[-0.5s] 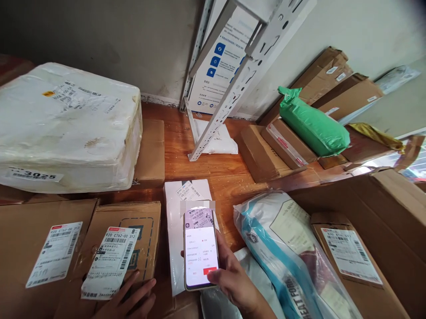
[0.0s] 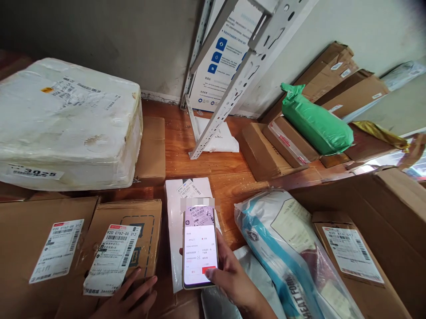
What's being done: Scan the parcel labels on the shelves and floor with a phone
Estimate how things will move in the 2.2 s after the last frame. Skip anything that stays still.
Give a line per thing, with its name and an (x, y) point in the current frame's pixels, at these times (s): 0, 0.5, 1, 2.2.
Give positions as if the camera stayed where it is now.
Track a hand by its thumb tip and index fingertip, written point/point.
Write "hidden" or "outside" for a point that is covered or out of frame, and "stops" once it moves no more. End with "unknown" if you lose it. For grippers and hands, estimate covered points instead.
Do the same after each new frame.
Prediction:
smartphone: (200, 247) (198, 247) (198, 247) (206, 256)
right hand: (206, 274)/(201, 228) (203, 275)/(199, 228) (205, 276)/(199, 227) (211, 284)/(206, 236)

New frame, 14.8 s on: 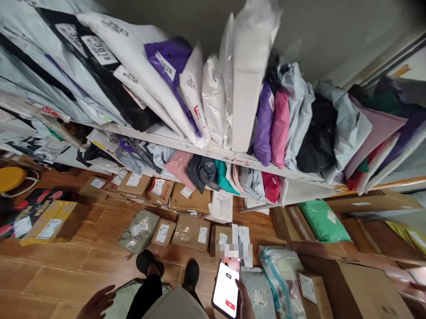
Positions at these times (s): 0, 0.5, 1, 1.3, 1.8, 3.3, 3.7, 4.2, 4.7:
smartphone: (227, 286) (216, 272) (211, 257) (206, 250) (206, 244) (205, 242) (205, 241) (207, 242) (213, 248)
left hand: (104, 292)/(112, 291) (181, 246)/(176, 246) (186, 259)/(186, 261) (185, 259)/(183, 261) (185, 262)/(185, 257) (184, 261)/(182, 250) (187, 259)/(184, 248) (197, 279)/(198, 281) (183, 291)/(182, 289)
right hand: (238, 276)/(227, 273) (219, 267)/(217, 266) (213, 255)/(213, 254) (208, 248)/(207, 247) (209, 241)/(207, 242) (203, 247)/(205, 241) (203, 247)/(206, 240) (206, 248)/(208, 240) (212, 253)/(213, 243)

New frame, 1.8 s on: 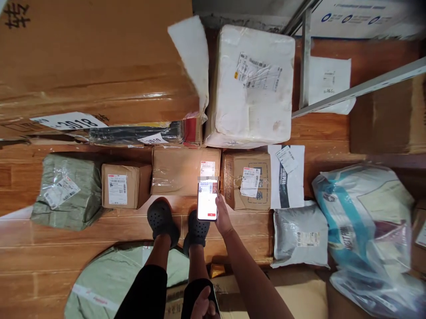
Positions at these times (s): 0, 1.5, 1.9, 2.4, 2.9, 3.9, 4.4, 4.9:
smartphone: (208, 200) (204, 197) (204, 197) (204, 215) hidden outside (63, 257) (54, 235)
left hand: (174, 222)/(175, 216) (173, 222)/(165, 207) (176, 221)/(166, 205) (189, 290)/(192, 290) outside outside outside outside/(32, 317)
right hand: (215, 196)/(209, 193) (199, 212)/(205, 193) (199, 211)/(206, 192) (197, 243)/(208, 206) unknown

